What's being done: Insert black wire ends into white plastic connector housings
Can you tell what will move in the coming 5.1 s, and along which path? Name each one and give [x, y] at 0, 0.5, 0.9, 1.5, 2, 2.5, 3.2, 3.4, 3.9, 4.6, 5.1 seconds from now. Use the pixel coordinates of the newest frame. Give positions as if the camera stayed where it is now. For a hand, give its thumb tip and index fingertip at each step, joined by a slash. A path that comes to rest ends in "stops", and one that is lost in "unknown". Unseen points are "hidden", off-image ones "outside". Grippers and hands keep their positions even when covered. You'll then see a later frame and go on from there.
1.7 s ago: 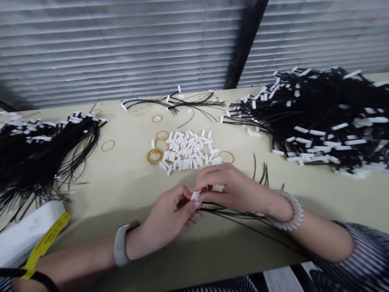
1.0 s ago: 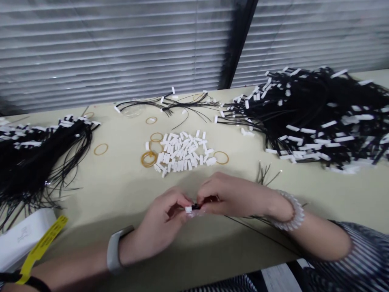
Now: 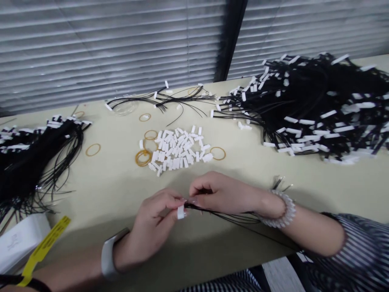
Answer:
white plastic connector housing: [181, 213] [183, 213] [184, 209] [178, 193] [164, 182] [165, 182] [170, 185] [170, 185] [174, 189] [175, 190] [176, 192]
black wire bundle with white connector: [228, 216] [227, 214] [229, 214] [226, 208] [214, 193] [214, 196] [217, 195] [220, 197] [213, 207] [210, 210] [209, 212]
left hand: [181, 209]/[188, 213] [182, 208]/[187, 214] [182, 206]/[188, 208] [184, 201]/[180, 210] [172, 189]/[171, 195] [171, 190]/[172, 194] [176, 192]/[176, 199] [177, 193]/[176, 200] [183, 196]/[179, 205] [182, 199]/[178, 209] [183, 199]/[179, 209]
right hand: [192, 203]/[199, 211] [197, 193]/[205, 205] [197, 201]/[210, 210] [216, 168]/[215, 176] [245, 122]/[236, 120] [209, 183]/[207, 188] [248, 128]/[241, 116] [281, 109]/[288, 89] [198, 178]/[188, 176] [201, 183]/[191, 186] [201, 192]/[188, 195]

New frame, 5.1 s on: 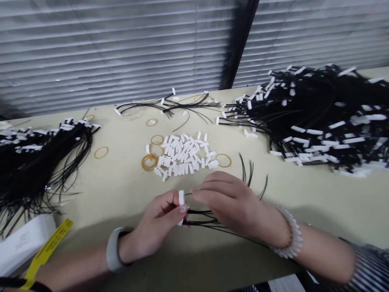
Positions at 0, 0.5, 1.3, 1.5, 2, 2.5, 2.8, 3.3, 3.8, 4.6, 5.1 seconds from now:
white plastic connector housing: [182, 198] [179, 196] [181, 198] [180, 197] [182, 198] [183, 205] [184, 207] [181, 208] [184, 210] [185, 219] [185, 219]
black wire bundle with white connector: [216, 221] [216, 221] [217, 227] [217, 226] [218, 229] [222, 244] [223, 250] [216, 247] [222, 251] [223, 268] [220, 266]
left hand: [189, 206]/[185, 216] [186, 203]/[181, 214] [186, 206]/[185, 215] [186, 207]/[183, 216] [188, 208]/[183, 217] [189, 217]/[189, 221] [191, 221]/[188, 224] [186, 220]/[186, 225] [190, 222]/[188, 226] [193, 232]/[186, 237] [194, 233]/[186, 239]
right hand: [208, 200]/[195, 202] [210, 194]/[198, 199] [204, 207]/[198, 204] [208, 205]/[202, 202] [205, 209]/[203, 206] [208, 225]/[202, 219] [209, 226]/[204, 224] [212, 223]/[204, 220] [208, 227]/[202, 224] [205, 238]/[205, 237] [206, 223]/[202, 228]

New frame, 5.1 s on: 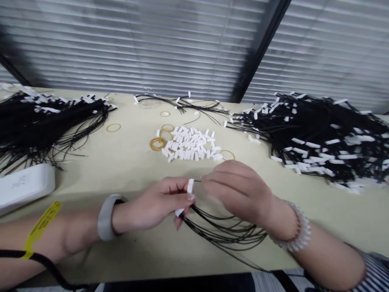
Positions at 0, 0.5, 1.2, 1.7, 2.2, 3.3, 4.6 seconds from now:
white plastic connector housing: [190, 186] [182, 175] [182, 175] [184, 176] [187, 177] [189, 184] [190, 192]
black wire bundle with white connector: [222, 230] [222, 208] [218, 205] [220, 205] [229, 202] [222, 209] [221, 220]
left hand: [198, 198]/[189, 206] [190, 184]/[186, 193] [191, 183]/[188, 192] [193, 183]/[187, 193] [195, 185]/[188, 196] [198, 190]/[187, 201] [199, 199]/[191, 213]
right hand: [213, 188]/[207, 193] [215, 189]/[229, 199] [214, 190]/[219, 198] [230, 177]/[228, 187] [270, 131]/[282, 97] [216, 176]/[214, 187] [211, 184]/[208, 189]

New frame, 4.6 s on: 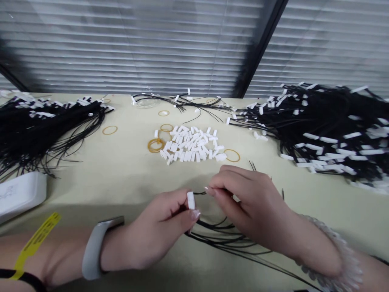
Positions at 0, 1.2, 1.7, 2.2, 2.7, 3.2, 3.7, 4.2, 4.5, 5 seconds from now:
white plastic connector housing: [191, 200] [190, 202] [191, 203] [190, 205] [190, 196] [177, 183] [178, 180] [182, 178] [174, 170] [180, 175]
black wire bundle with white connector: [228, 236] [221, 242] [220, 245] [217, 247] [226, 234] [230, 215] [230, 214] [229, 214] [230, 200] [233, 208]
left hand: [200, 209]/[191, 226] [201, 209]/[194, 226] [203, 213]/[202, 229] [201, 211]/[201, 228] [200, 205]/[189, 219] [191, 191]/[187, 199] [191, 189]/[188, 195] [195, 187]/[190, 191] [187, 177]/[182, 179] [194, 182]/[187, 185]
right hand: [213, 191]/[211, 198] [203, 198]/[207, 210] [207, 199]/[204, 208] [204, 204]/[203, 213] [218, 172]/[218, 182] [213, 203]/[209, 208] [210, 199]/[225, 211] [222, 190]/[230, 199] [247, 144]/[239, 141] [237, 180]/[227, 174]

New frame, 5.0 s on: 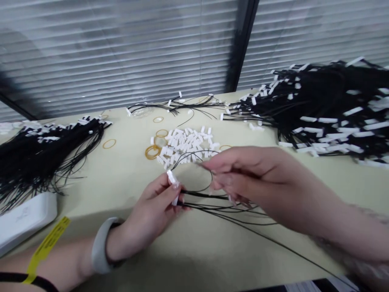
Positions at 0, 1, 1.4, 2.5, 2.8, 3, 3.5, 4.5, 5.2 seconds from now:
white plastic connector housing: [172, 178] [177, 186] [185, 194] [175, 181] [173, 180] [173, 180] [173, 178] [182, 190] [184, 193]
black wire bundle with white connector: [222, 204] [220, 218] [224, 229] [215, 217] [213, 212] [214, 212] [220, 204] [217, 215] [218, 216]
left hand: [186, 183]/[181, 187] [187, 193]/[182, 203] [194, 201]/[187, 214] [188, 187]/[185, 195] [186, 188]/[183, 193] [187, 187]/[183, 192] [186, 184]/[182, 189] [191, 198]/[186, 213] [192, 200]/[189, 215]
right hand: [218, 177]/[206, 171] [211, 168]/[213, 177] [203, 182]/[200, 191] [203, 205]/[221, 209] [209, 198]/[218, 202] [211, 198]/[219, 200] [252, 137]/[244, 135] [210, 179]/[221, 192] [206, 180]/[216, 194]

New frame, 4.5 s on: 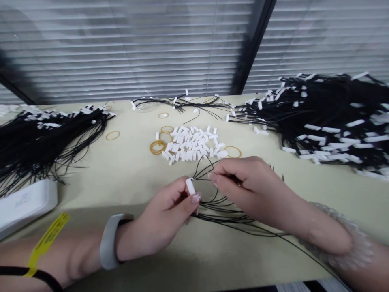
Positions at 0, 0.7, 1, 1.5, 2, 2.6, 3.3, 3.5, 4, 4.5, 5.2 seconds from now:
white plastic connector housing: [190, 187] [193, 190] [194, 194] [179, 176] [178, 174] [178, 174] [174, 168] [179, 172] [188, 183] [191, 188] [181, 173]
black wire bundle with white connector: [226, 213] [227, 213] [225, 221] [229, 199] [226, 196] [226, 198] [224, 188] [224, 198] [227, 212] [228, 220] [221, 208]
left hand: [200, 195]/[194, 209] [200, 197]/[196, 211] [203, 202]/[200, 216] [191, 181]/[190, 191] [191, 179]/[190, 187] [191, 179]/[190, 189] [188, 173]/[185, 180] [193, 180]/[188, 187] [200, 192]/[194, 203] [203, 196]/[197, 208] [193, 179]/[190, 189]
right hand: [219, 178]/[231, 190] [216, 178]/[226, 192] [207, 185]/[214, 200] [235, 145]/[245, 159] [215, 196]/[225, 204] [210, 190]/[224, 202] [294, 111]/[290, 79] [230, 180]/[224, 185] [217, 173]/[220, 180] [216, 179]/[212, 186] [218, 183]/[229, 187]

